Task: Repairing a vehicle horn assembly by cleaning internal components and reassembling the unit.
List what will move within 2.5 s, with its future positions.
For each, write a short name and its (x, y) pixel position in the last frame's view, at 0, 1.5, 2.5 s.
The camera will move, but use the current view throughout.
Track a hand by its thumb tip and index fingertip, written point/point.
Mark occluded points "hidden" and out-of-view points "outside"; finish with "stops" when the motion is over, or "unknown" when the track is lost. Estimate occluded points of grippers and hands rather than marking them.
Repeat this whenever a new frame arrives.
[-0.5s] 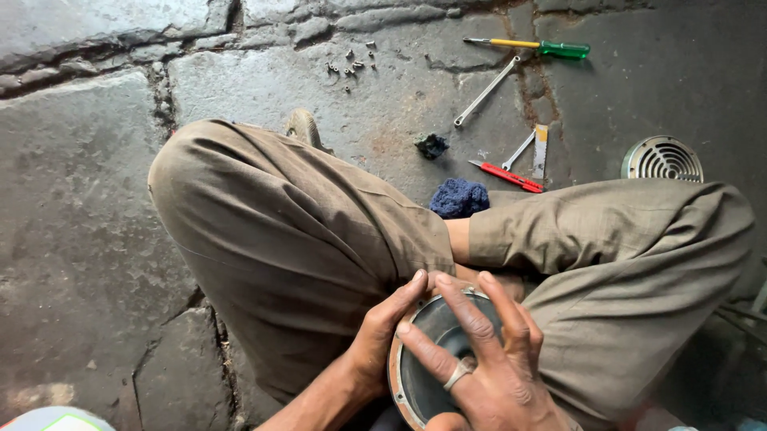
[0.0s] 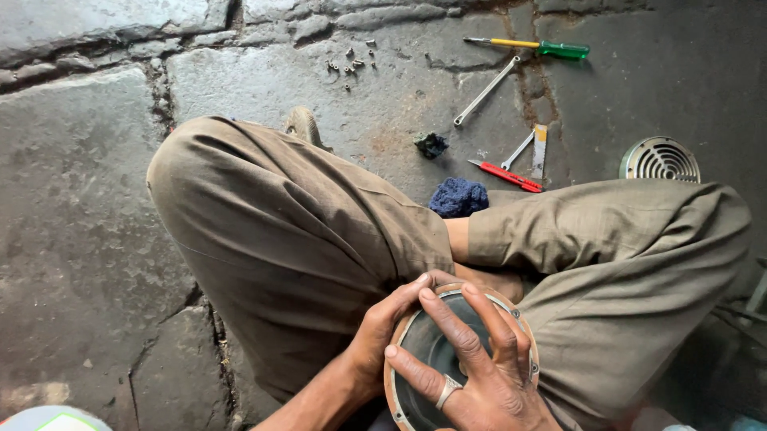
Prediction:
right hand: (429, 382)/(390, 352) (413, 415)/(398, 346) (528, 430)/(530, 359)

